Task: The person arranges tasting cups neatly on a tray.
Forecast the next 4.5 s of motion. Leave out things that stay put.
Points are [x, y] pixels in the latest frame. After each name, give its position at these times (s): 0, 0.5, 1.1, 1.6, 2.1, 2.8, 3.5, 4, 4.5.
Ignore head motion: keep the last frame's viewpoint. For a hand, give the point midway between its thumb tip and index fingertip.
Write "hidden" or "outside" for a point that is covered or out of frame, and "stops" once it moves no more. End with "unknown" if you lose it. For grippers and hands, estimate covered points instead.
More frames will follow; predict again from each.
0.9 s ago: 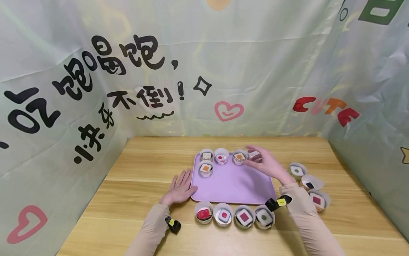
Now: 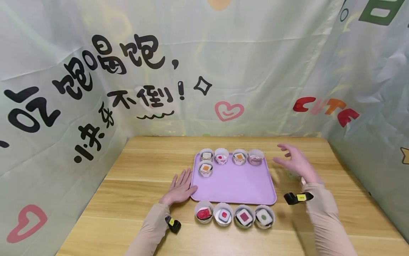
paper cup with green-centered sushi: [297, 171] [297, 171] [297, 171] [293, 170] [292, 169] [291, 166] [289, 158] [287, 154] [277, 152]
right hand: [279, 152] [290, 162] [293, 168] [295, 171] [295, 172] [294, 169] [288, 157] [286, 152] [277, 151]

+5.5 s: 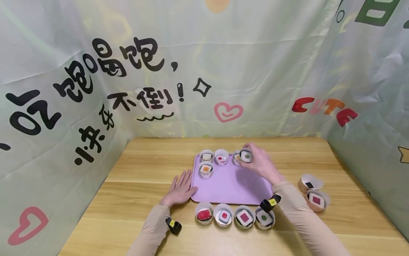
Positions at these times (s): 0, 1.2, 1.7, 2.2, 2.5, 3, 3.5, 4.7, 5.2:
paper cup with green-centered sushi: [246, 155] [226, 163] [222, 167] stops
right hand: [245, 157] [225, 164] [222, 169] stops

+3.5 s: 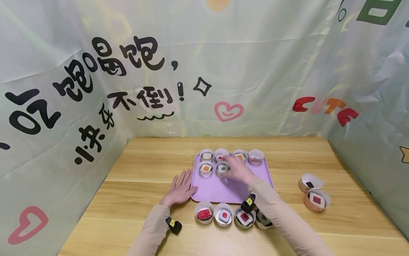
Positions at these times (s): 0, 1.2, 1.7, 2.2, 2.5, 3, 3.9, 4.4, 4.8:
right hand: [224, 168] [223, 168] [224, 168] [231, 165] [244, 164] [275, 164] [302, 172] [306, 178] [307, 180]

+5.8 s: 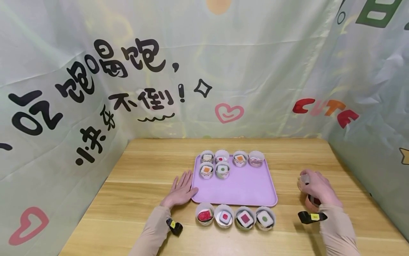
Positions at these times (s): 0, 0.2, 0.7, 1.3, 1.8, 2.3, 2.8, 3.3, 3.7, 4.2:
paper cup with black-centered sushi: [306, 182] [306, 182] [305, 181] [304, 176] [304, 169] [299, 165] [285, 165] [273, 166] [263, 166] [253, 168]
right hand: [306, 181] [307, 182] [307, 180] [306, 174] [304, 166] [300, 160] [286, 160] [274, 163] [264, 164] [253, 166]

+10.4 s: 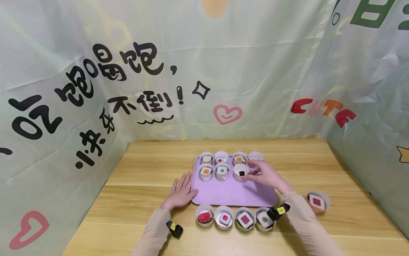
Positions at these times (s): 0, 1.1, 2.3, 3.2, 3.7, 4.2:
orange paper cup with red-centered sushi: [317, 202] [317, 202] [317, 202] [315, 202] [315, 202] [307, 197]
right hand: [249, 171] [262, 168] [296, 178] [312, 199] [313, 204] [304, 198]

